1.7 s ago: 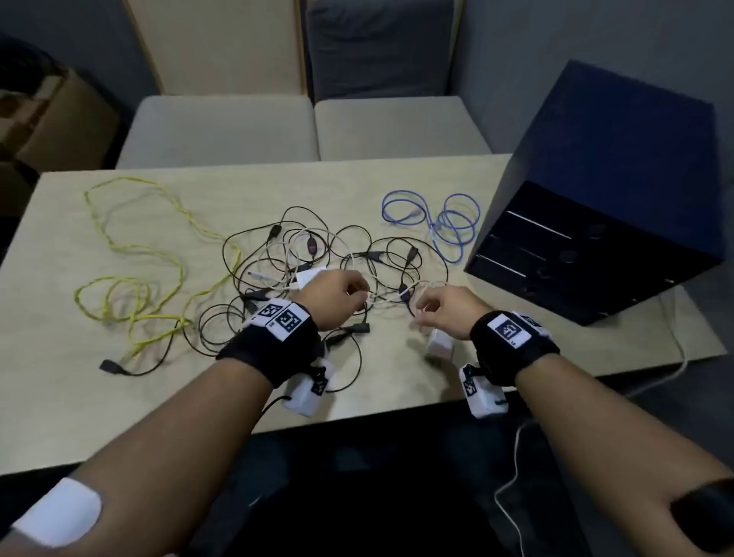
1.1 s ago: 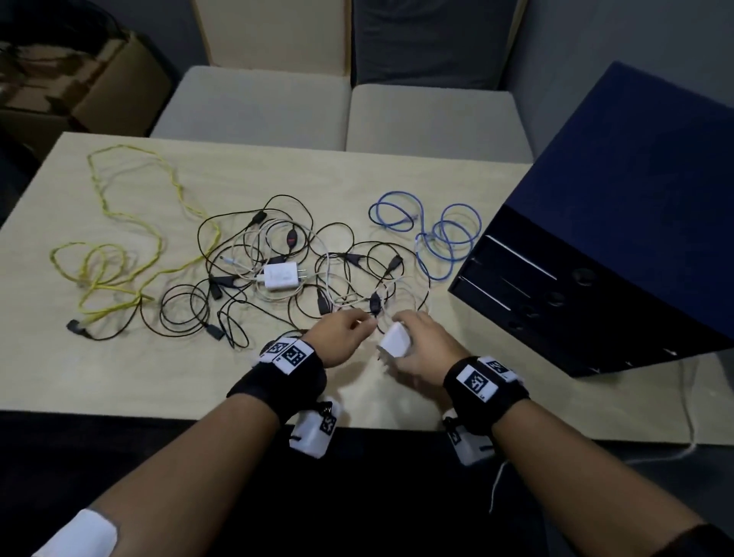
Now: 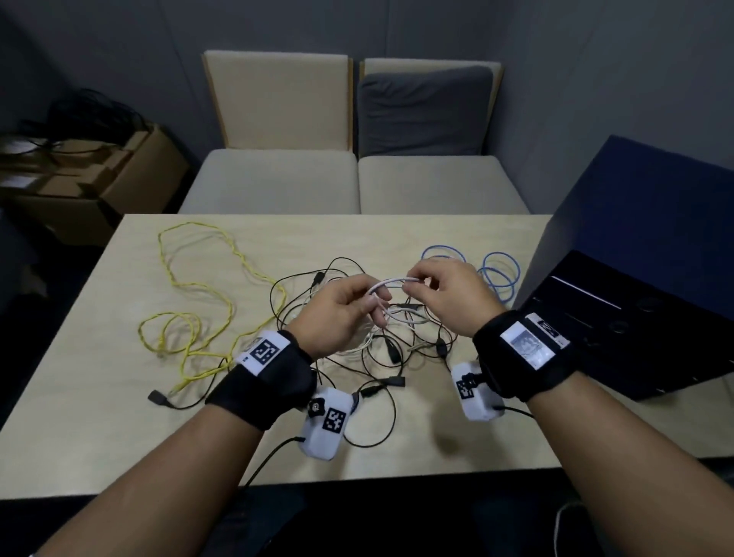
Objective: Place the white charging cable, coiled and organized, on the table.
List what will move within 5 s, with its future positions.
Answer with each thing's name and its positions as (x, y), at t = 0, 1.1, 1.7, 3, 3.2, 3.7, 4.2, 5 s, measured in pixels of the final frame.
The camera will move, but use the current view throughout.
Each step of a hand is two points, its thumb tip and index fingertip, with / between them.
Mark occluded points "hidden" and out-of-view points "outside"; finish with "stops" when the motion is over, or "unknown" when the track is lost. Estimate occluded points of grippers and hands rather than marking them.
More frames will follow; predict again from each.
white charging cable with adapter: (387, 294) (338, 324) (328, 296) (341, 316) (331, 306) (329, 295) (370, 284) (355, 274)
left hand: (379, 300)/(389, 303) (340, 273)/(351, 260) (308, 234)/(313, 215) (323, 257)/(342, 241) (318, 252)/(324, 227) (325, 268)/(314, 232) (358, 286)/(385, 291) (352, 226)/(363, 194)
right hand: (402, 286)/(406, 291) (359, 310)/(365, 325) (373, 340)/(369, 337) (409, 287)/(412, 299) (404, 308)/(398, 320) (364, 335)/(373, 339) (394, 253)/(402, 259) (401, 289)/(405, 299)

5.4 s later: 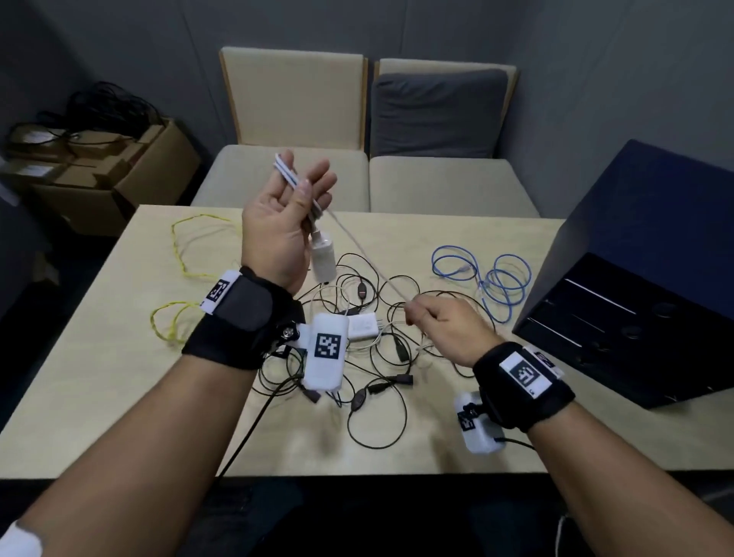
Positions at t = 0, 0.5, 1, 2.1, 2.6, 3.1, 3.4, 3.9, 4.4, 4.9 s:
white charging cable with adapter: (318, 235) (351, 260) (379, 315) (362, 280) (388, 311) (383, 305) (384, 291) (380, 304) (388, 302) (385, 298)
left hand: (303, 184)/(290, 156) (356, 255)/(363, 261) (388, 280)/(407, 292) (372, 278)/(369, 297) (392, 278)/(405, 304) (375, 258)/(395, 274) (369, 260)/(386, 273) (364, 256)/(384, 268) (369, 252)/(387, 265) (365, 247)/(382, 258)
right hand: (407, 304)/(415, 326) (423, 262)/(428, 284) (428, 239)/(439, 262) (390, 314)/(399, 322) (403, 269)/(396, 274) (404, 279)/(409, 289) (406, 291)/(405, 292) (418, 271)/(417, 280) (411, 267)/(409, 276) (384, 298)/(384, 280)

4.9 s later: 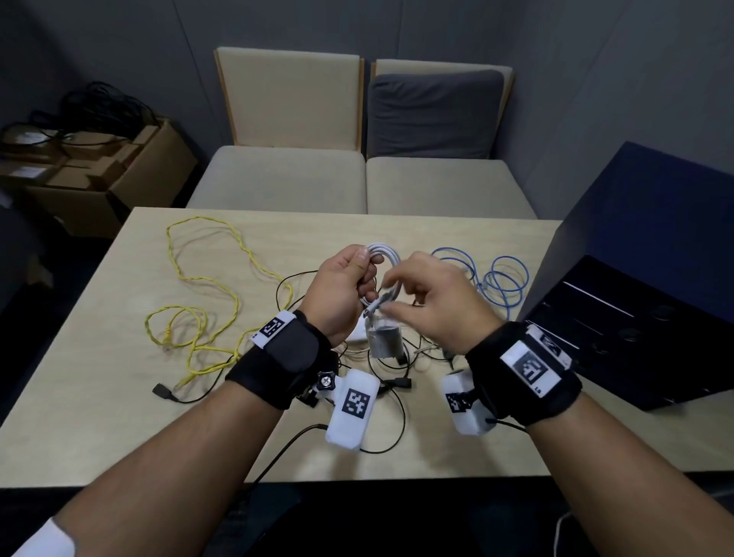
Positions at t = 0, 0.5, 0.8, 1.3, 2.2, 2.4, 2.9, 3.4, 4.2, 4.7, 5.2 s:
white charging cable with adapter: (383, 303) (368, 300) (368, 298) (384, 304) (389, 301) (389, 309) (387, 304) (388, 306) (408, 308) (411, 313) (456, 327)
left hand: (362, 251)/(380, 263) (344, 250)/(363, 262) (343, 248)/(360, 259) (360, 249)/(379, 260) (370, 253)/(388, 268) (374, 255)/(392, 271) (371, 252)/(388, 267) (375, 253)/(390, 269) (402, 254)/(419, 265) (418, 265)/(422, 273) (441, 264)/(463, 276)
right hand: (381, 303)/(382, 285) (403, 307)/(392, 305) (422, 306)/(428, 305) (392, 306)/(389, 297) (403, 288)/(415, 257) (398, 293)/(391, 276) (397, 287)/(395, 286) (390, 288)/(390, 285) (426, 240)/(429, 246) (439, 251)/(433, 267) (484, 308)/(425, 324)

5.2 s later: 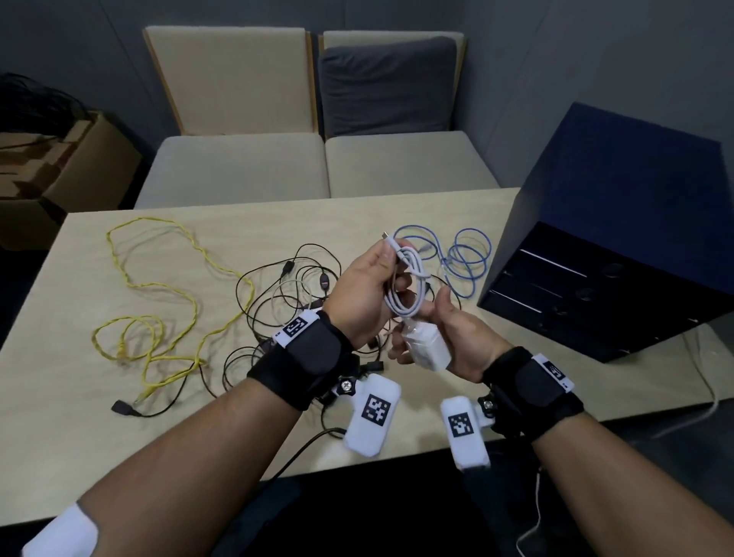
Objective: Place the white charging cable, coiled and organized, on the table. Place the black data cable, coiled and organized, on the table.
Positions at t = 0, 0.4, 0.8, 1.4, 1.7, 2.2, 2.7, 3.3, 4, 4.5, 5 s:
white charging cable with adapter: (412, 308) (498, 300) (511, 289) (522, 308) (518, 327) (513, 341) (503, 349) (508, 355) (501, 358) (496, 361) (496, 361)
black data cable with splitter: (241, 368) (241, 368) (241, 368) (241, 368) (241, 368) (241, 368) (241, 368) (241, 368) (241, 368) (304, 382) (321, 367)
left hand: (392, 245)/(415, 255) (471, 257)/(488, 261) (486, 275)/(495, 266) (481, 296)/(490, 287) (489, 327)/(490, 325) (491, 348)/(483, 343) (478, 353)/(471, 350) (478, 356)/(469, 354) (382, 330)/(382, 327) (261, 351)/(265, 347) (284, 352)/(288, 340)
right hand: (436, 286)/(383, 308) (483, 304)/(456, 291) (491, 305)/(487, 289) (508, 308)/(496, 304) (512, 326)/(501, 325) (510, 341)/(503, 343) (496, 364)/(498, 336) (505, 383)/(506, 352) (458, 331)/(462, 330) (359, 360)/(357, 357) (355, 353)/(366, 355)

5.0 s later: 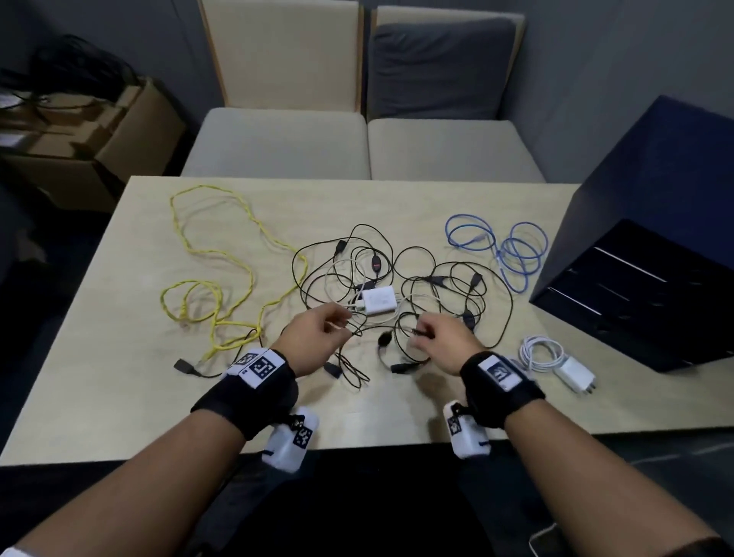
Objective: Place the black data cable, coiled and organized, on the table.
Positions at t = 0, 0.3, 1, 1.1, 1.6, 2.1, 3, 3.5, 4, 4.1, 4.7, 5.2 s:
black data cable with splitter: (365, 348) (396, 277) (397, 217) (411, 230) (494, 214) (461, 254) (433, 215) (398, 194) (423, 214) (417, 204) (410, 208) (436, 191)
left hand: (348, 329)/(353, 317) (425, 307)/(423, 268) (424, 156)/(430, 174) (399, 185)/(407, 191) (401, 285)/(385, 240) (387, 281)/(386, 282) (349, 247)/(351, 243) (174, 221)/(168, 196) (353, 185)/(351, 160) (361, 177)/(352, 139) (440, 159)/(438, 114) (461, 195)/(452, 161)
right hand: (412, 337)/(424, 340) (457, 235)/(472, 240) (485, 176)/(488, 189) (515, 155)/(525, 168) (597, 61)/(597, 76) (529, 143)/(536, 153) (547, 166)/(577, 166) (643, 133)/(664, 134) (505, 159)/(529, 162) (501, 172)/(525, 177) (402, 277)/(395, 251) (442, 144)/(444, 169)

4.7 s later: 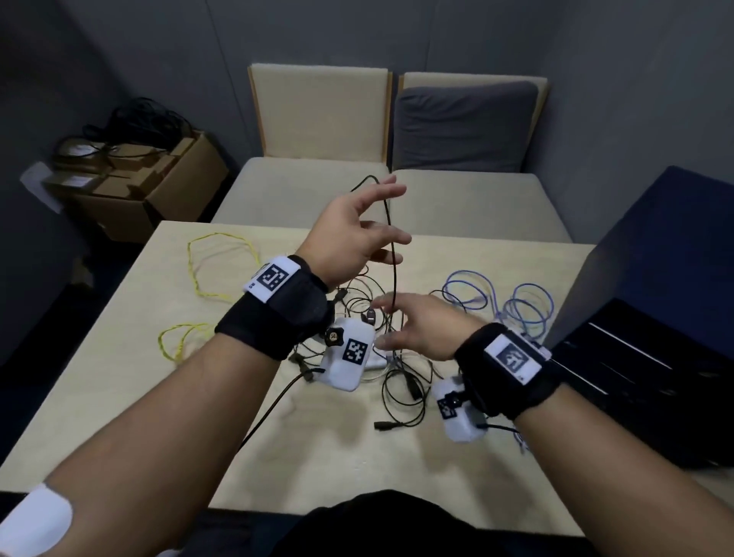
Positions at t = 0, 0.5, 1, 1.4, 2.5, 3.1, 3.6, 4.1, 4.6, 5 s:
black data cable with splitter: (395, 270) (415, 259) (434, 262) (349, 171) (406, 278) (458, 253) (438, 242) (383, 284) (413, 286) (449, 261)
left hand: (404, 235)/(406, 192) (424, 270)/(421, 235) (420, 245)/(416, 270) (114, 80)/(181, 97) (378, 254)/(388, 269) (406, 283)/(403, 316) (381, 233)/(404, 230) (372, 216)/(375, 193) (413, 261)/(434, 273) (440, 263)/(460, 302)
right hand: (371, 344)/(370, 314) (406, 221)/(407, 245) (401, 278)/(406, 274) (493, 262)/(490, 283) (473, 283)/(466, 257) (491, 222)/(506, 241) (462, 257)/(463, 274) (408, 345)/(431, 355) (432, 282)/(430, 291) (476, 209)/(481, 225)

